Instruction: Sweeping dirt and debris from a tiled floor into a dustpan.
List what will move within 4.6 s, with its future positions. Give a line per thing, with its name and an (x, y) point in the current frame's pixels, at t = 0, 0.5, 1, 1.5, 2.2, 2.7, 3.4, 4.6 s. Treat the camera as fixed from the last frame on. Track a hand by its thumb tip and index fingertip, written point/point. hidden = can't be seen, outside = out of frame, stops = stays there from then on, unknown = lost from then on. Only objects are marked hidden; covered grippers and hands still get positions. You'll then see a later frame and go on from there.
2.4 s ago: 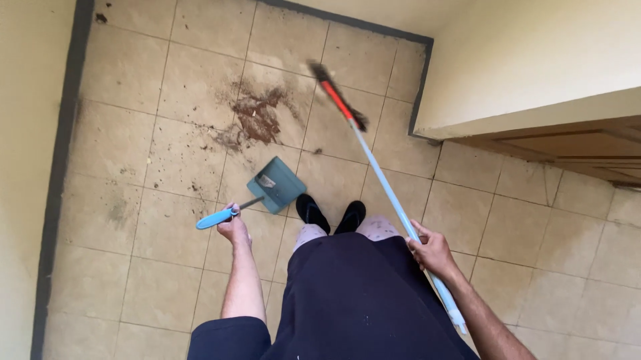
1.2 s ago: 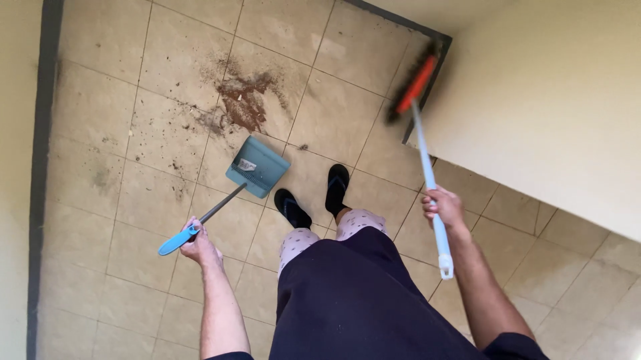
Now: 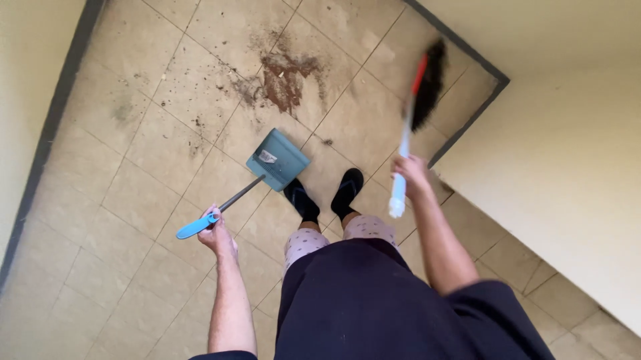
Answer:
red broom with black bristles and pale blue handle: (409, 122) (419, 127) (369, 125) (396, 174) (296, 138) (388, 214) (349, 194) (334, 84)
blue long-handled dustpan: (269, 170) (267, 174) (250, 186) (233, 191) (224, 206) (231, 198) (240, 197) (255, 183)
left hand: (216, 208)/(212, 205) (211, 210)/(208, 206) (198, 221)/(194, 216) (194, 216)/(191, 213) (189, 226)/(185, 223) (196, 223)/(192, 220) (202, 219)/(198, 216) (214, 225)/(208, 223)
right hand: (397, 159)/(396, 159) (427, 198)/(429, 183) (372, 171)/(372, 171) (397, 249)/(399, 234) (317, 190)/(316, 185) (391, 303)/(401, 285) (343, 221)/(345, 227) (350, 130)/(349, 130)

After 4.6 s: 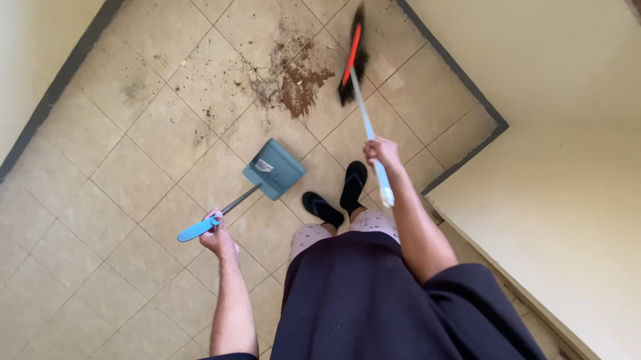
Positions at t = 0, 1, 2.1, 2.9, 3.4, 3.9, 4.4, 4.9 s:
red broom with black bristles and pale blue handle: (360, 98) (410, 169) (469, 185) (368, 36) (401, 23) (341, 41) (400, 99) (333, 117)
blue long-handled dustpan: (266, 178) (284, 178) (284, 178) (280, 173) stops
left hand: (219, 211)/(213, 209) (250, 210)/(243, 204) (226, 219)/(234, 212) (227, 224)/(235, 214) (224, 219)/(231, 209) (228, 220)/(235, 212) (226, 219)/(233, 210) (233, 222)/(238, 214)
right hand: (367, 143)/(366, 143) (415, 221)/(412, 222) (470, 239)/(474, 233) (360, 75)/(361, 78) (430, 98)/(429, 87) (370, 88)/(367, 87) (429, 165)/(427, 155) (347, 146)/(346, 146)

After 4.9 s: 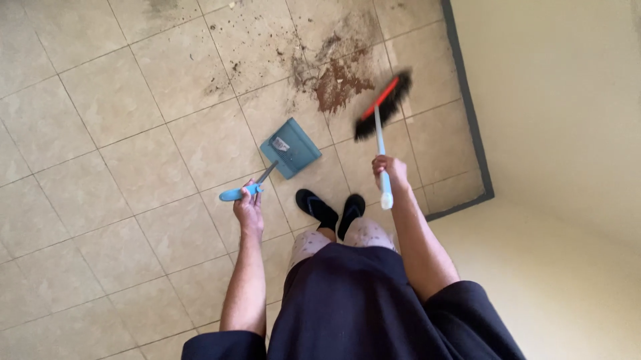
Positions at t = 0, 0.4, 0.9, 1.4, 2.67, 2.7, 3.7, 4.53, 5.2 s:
red broom with black bristles and pale blue handle: (379, 126) (449, 93) (427, 74) (448, 59) (416, 84) (416, 81) (408, 96) (338, 154) (386, 36)
blue long-handled dustpan: (283, 156) (286, 152) (284, 152) (284, 152) (284, 152) (284, 152) (283, 154) (258, 224) (280, 227)
left hand: (242, 185)/(249, 179) (241, 184)/(247, 178) (264, 197)/(258, 195) (286, 228)/(279, 224) (300, 201)/(293, 198) (298, 199)/(292, 196) (253, 181)/(255, 182) (224, 327)/(231, 324) (248, 330)/(255, 324)
right hand: (379, 157)/(379, 157) (466, 171)/(464, 155) (440, 112)/(436, 113) (462, 101)/(461, 103) (475, 129)/(474, 131) (477, 129)/(474, 131) (476, 160)/(466, 156) (407, 157)/(404, 160) (456, 67)/(452, 73)

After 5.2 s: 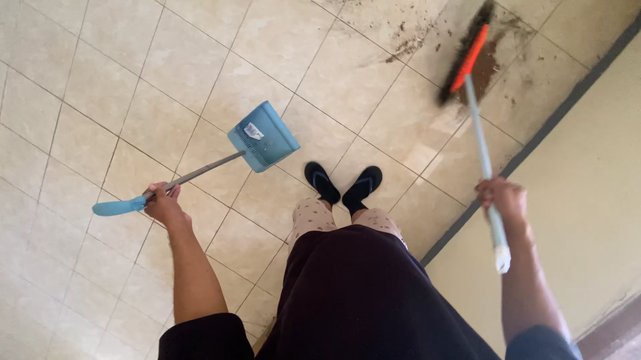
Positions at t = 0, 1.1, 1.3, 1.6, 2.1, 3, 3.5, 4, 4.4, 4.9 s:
red broom with black bristles and pale blue handle: (474, 110) (428, 65) (362, 53) (273, 46) (423, 8) outside outside outside outside outside
blue long-handled dustpan: (253, 145) (206, 120) (204, 113) (207, 100) (213, 63) outside outside outside outside outside
left hand: (150, 182)/(159, 184) (127, 146)/(129, 149) (121, 140)/(126, 143) (118, 126)/(122, 129) (128, 75)/(130, 80) outside/(63, 3) outside outside outside outside
right hand: (486, 185)/(479, 185) (427, 130)/(426, 133) (381, 128)/(381, 132) (315, 97)/(315, 102) (436, 75)/(433, 76) (314, 42)/(315, 43) outside outside outside outside

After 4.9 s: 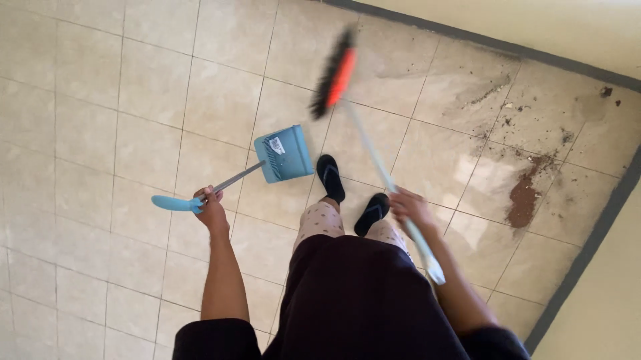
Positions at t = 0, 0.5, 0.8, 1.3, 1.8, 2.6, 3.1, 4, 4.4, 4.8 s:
red broom with black bristles and pale blue handle: (357, 122) (437, 123) (436, 106) (303, 66) (457, 86) (324, 59) (370, 79) (386, 105) (511, 135) (416, 111)
blue long-handled dustpan: (274, 158) (258, 129) (261, 117) (267, 122) (274, 102) (255, 86) (241, 96) (296, 72) (301, 74) (307, 76)
left hand: (207, 188)/(208, 188) (200, 143)/(201, 145) (202, 133)/(204, 134) (197, 137)/(198, 138) (205, 108)/(205, 109) (172, 92)/(173, 92) (149, 95)/(150, 96) (200, 56)/(202, 57) (200, 55)/(202, 57) (207, 49)/(207, 53)
right hand: (396, 194)/(393, 192) (449, 184)/(447, 183) (438, 172)/(432, 166) (338, 119)/(336, 124) (458, 146)/(456, 149) (341, 132)/(334, 128) (383, 136)/(378, 137) (397, 174)/(395, 170) (481, 187)/(470, 190) (405, 190)/(401, 185)

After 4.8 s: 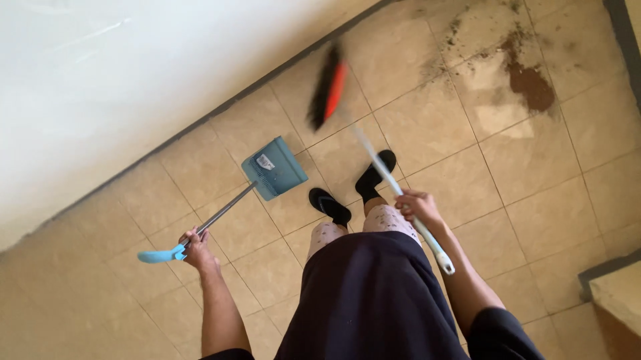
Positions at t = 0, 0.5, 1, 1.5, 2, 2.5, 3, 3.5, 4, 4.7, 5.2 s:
red broom with black bristles and pale blue handle: (359, 133) (484, 85) (437, 134) (504, 93) (453, 224) (469, 109) (537, 176) (537, 190) (593, 128) (579, 105) outside
blue long-handled dustpan: (264, 176) (287, 153) (323, 128) (357, 86) (388, 58) (397, 60) (410, 68) (428, 85) (447, 78) (452, 70) (458, 63)
left hand: (187, 230)/(190, 230) (199, 202)/(200, 204) (231, 151)/(232, 153) (276, 78)/(277, 82) (334, 28)/(336, 47) (346, 29)/(343, 45) (357, 28)/(354, 44) (370, 40)/(363, 55) (395, 31)/(388, 48) (406, 37)/(401, 53) (413, 40)/(408, 53)
right hand: (404, 198)/(398, 195) (482, 147)/(480, 149) (469, 194)/(464, 190) (484, 179)/(482, 176) (416, 270)/(421, 271) (428, 133)/(430, 134) (491, 251)/(493, 244) (499, 200)/(501, 205) (547, 185)/(544, 180) (530, 132)/(531, 133) (608, 200)/(617, 195)

